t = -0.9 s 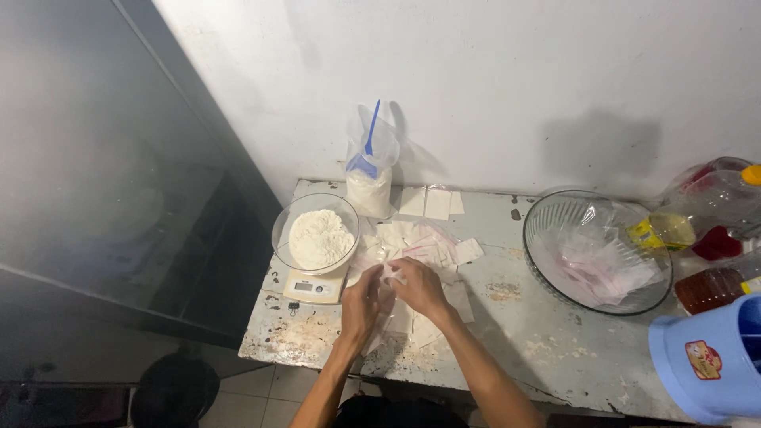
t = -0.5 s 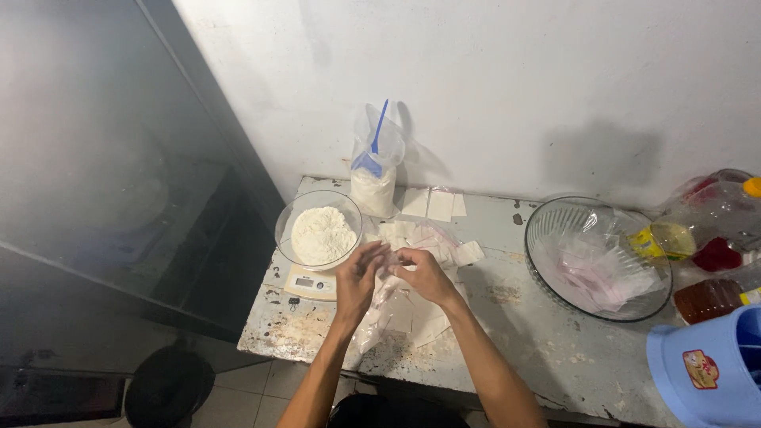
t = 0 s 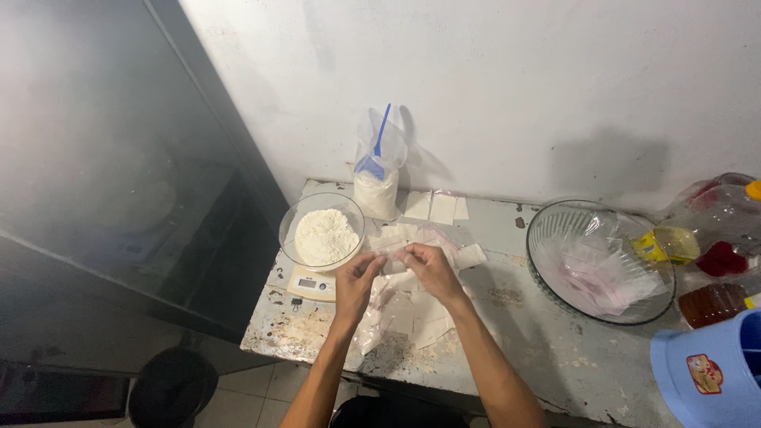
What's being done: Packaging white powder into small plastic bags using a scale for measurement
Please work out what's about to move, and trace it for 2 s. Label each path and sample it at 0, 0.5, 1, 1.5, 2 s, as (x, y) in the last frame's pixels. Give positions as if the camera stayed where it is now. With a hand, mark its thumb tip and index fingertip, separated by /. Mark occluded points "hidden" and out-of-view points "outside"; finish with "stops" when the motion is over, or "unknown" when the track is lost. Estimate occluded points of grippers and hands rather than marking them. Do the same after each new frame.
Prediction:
small clear zip bag: (394, 262) (399, 274) (392, 271) (387, 280) (384, 280)
left hand: (386, 260)/(384, 252) (390, 271)/(393, 269) (382, 268)/(378, 265) (387, 268)/(387, 274) (382, 270)/(382, 276)
right hand: (400, 256)/(397, 260) (408, 269)/(401, 264) (401, 279)/(399, 274) (391, 279)/(390, 275) (390, 274)/(387, 271)

